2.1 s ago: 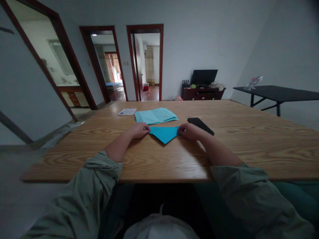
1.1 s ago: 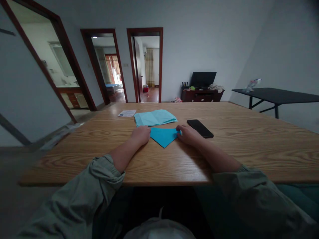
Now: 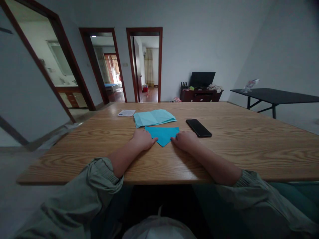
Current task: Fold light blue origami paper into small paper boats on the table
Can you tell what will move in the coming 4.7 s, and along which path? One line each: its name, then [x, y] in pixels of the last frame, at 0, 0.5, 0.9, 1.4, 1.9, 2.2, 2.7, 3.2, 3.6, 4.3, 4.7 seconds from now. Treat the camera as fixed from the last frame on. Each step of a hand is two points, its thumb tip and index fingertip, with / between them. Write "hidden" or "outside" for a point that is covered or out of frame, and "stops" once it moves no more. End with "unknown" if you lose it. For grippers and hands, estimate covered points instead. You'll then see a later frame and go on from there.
bright blue folded origami paper: [163, 135] [163, 133] [164, 132] [162, 133] [163, 133] [163, 133] [162, 132] [162, 133] [166, 131] [167, 130] [165, 124]
left hand: [159, 138]/[148, 138] [158, 139]/[151, 135] [151, 138]/[148, 136] [149, 136]/[149, 130] [150, 134]/[151, 128] [150, 134]/[151, 134] [149, 132]/[149, 132] [150, 134]/[151, 132] [152, 137]/[153, 134] [152, 134]/[152, 133] [149, 132]/[149, 132]
right hand: [171, 138]/[179, 140] [172, 137]/[179, 139] [173, 137]/[180, 139] [167, 147]/[164, 133] [166, 148]/[164, 134] [166, 147]/[164, 134] [172, 144]/[166, 133] [170, 135]/[171, 136] [174, 128]/[174, 129] [177, 128]/[177, 121] [182, 134]/[180, 131]

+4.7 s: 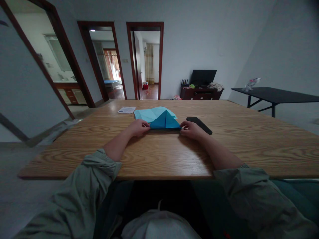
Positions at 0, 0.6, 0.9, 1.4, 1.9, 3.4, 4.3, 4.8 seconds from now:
bright blue folded origami paper: [165, 121] [165, 124] [165, 124] [163, 130] [164, 136] [163, 140] [164, 119] [163, 130]
left hand: [150, 129]/[149, 129] [149, 130]/[149, 130] [150, 129]/[150, 124] [149, 133]/[150, 132] [151, 137]/[152, 128] [155, 141]/[154, 135] [151, 122]/[152, 121] [151, 133]/[150, 133]
right hand: [182, 131]/[181, 128] [180, 131]/[179, 131] [179, 129]/[180, 126] [180, 134]/[177, 133] [176, 136]/[175, 125] [171, 135]/[170, 131] [182, 121]/[179, 120] [176, 134]/[175, 133]

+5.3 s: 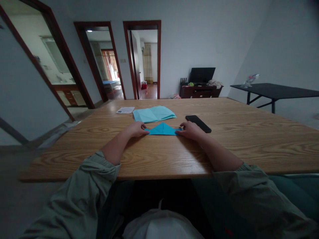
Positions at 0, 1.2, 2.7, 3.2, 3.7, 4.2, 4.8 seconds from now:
right hand: [176, 132]/[180, 128] [178, 135]/[177, 132] [173, 136]/[173, 132] [167, 139]/[169, 128] [168, 137]/[169, 127] stops

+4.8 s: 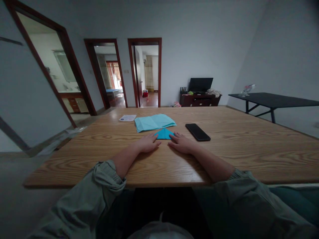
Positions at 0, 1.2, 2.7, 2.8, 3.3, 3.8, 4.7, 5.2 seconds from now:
bright blue folded origami paper: [164, 134] [166, 138] [165, 139] [165, 139] [167, 142] [168, 142] [167, 144] [168, 141]
left hand: [161, 141]/[158, 135] [157, 144]/[159, 134] [155, 142]/[155, 138] [155, 141]/[155, 138] [152, 140]/[153, 135] [151, 140]/[152, 139] [154, 144]/[153, 139] [156, 139]/[153, 137]
right hand: [169, 143]/[170, 135] [172, 144]/[170, 128] [178, 138]/[174, 136] [177, 138]/[174, 136] [181, 134]/[180, 134] [182, 138]/[181, 136] [179, 142]/[179, 138] [177, 140]/[177, 130]

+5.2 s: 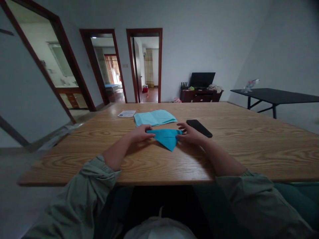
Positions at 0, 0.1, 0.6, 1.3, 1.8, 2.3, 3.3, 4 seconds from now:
bright blue folded origami paper: [167, 138] [166, 135] [162, 128] [160, 123] [166, 122] [171, 123] [170, 121] [173, 120]
left hand: [155, 136]/[152, 134] [155, 130]/[152, 128] [162, 123]/[160, 121] [160, 127]/[157, 120] [159, 125]/[158, 113] [164, 127]/[164, 121] [166, 129]/[165, 120] [167, 132]/[168, 122]
right hand: [177, 137]/[177, 126] [177, 134]/[176, 126] [165, 126]/[167, 128] [169, 125]/[170, 126] [162, 133]/[162, 132] [163, 133]/[163, 133] [167, 128]/[163, 129] [166, 129]/[165, 133]

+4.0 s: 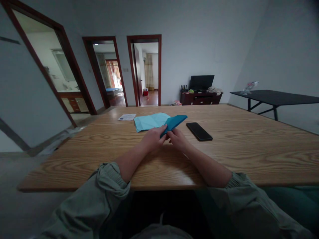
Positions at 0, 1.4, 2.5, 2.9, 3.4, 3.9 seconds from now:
bright blue folded origami paper: [173, 123] [176, 122] [166, 129] [166, 132] [164, 136] [166, 140]
left hand: [167, 135]/[168, 125] [169, 128]/[170, 118] [158, 131]/[163, 124] [159, 128]/[162, 127] [163, 134]/[163, 125] [163, 140]/[165, 130]
right hand: [167, 132]/[165, 136] [174, 126]/[176, 129] [179, 131]/[170, 125] [176, 128]/[171, 128] [170, 133]/[168, 125] [172, 138]/[170, 132]

